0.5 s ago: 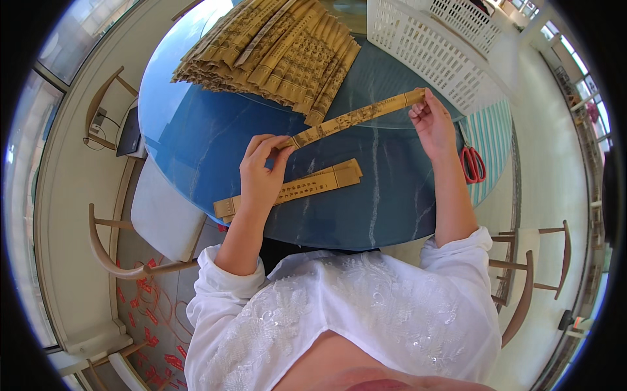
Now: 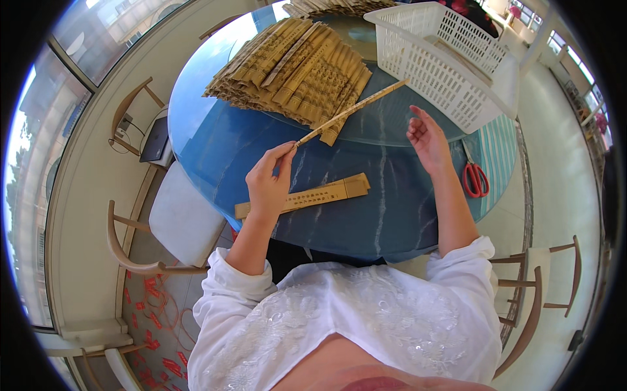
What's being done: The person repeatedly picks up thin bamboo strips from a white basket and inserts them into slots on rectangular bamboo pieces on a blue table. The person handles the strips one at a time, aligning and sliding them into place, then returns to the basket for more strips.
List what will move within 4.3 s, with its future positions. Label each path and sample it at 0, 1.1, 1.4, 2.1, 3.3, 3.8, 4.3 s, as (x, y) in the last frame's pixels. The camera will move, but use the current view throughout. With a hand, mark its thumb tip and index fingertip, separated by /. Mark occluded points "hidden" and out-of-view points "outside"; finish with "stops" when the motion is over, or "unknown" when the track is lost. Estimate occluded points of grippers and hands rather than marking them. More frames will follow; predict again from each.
small stack of bamboo strips with printed characters: (305, 197) (305, 197) (305, 197) (307, 199) (321, 180) stops
left hand: (288, 149)/(287, 142) (265, 77)/(265, 62) (272, 176)/(274, 146) (264, 220)/(262, 204) (261, 195)/(264, 185) (266, 187)/(265, 175) (244, 205)/(244, 194)
right hand: (423, 112)/(410, 108) (402, 121)/(390, 119) (360, 182)/(353, 162) (356, 195)/(350, 179) (366, 175)/(357, 165) (368, 170)/(361, 160) (378, 152)/(374, 140)

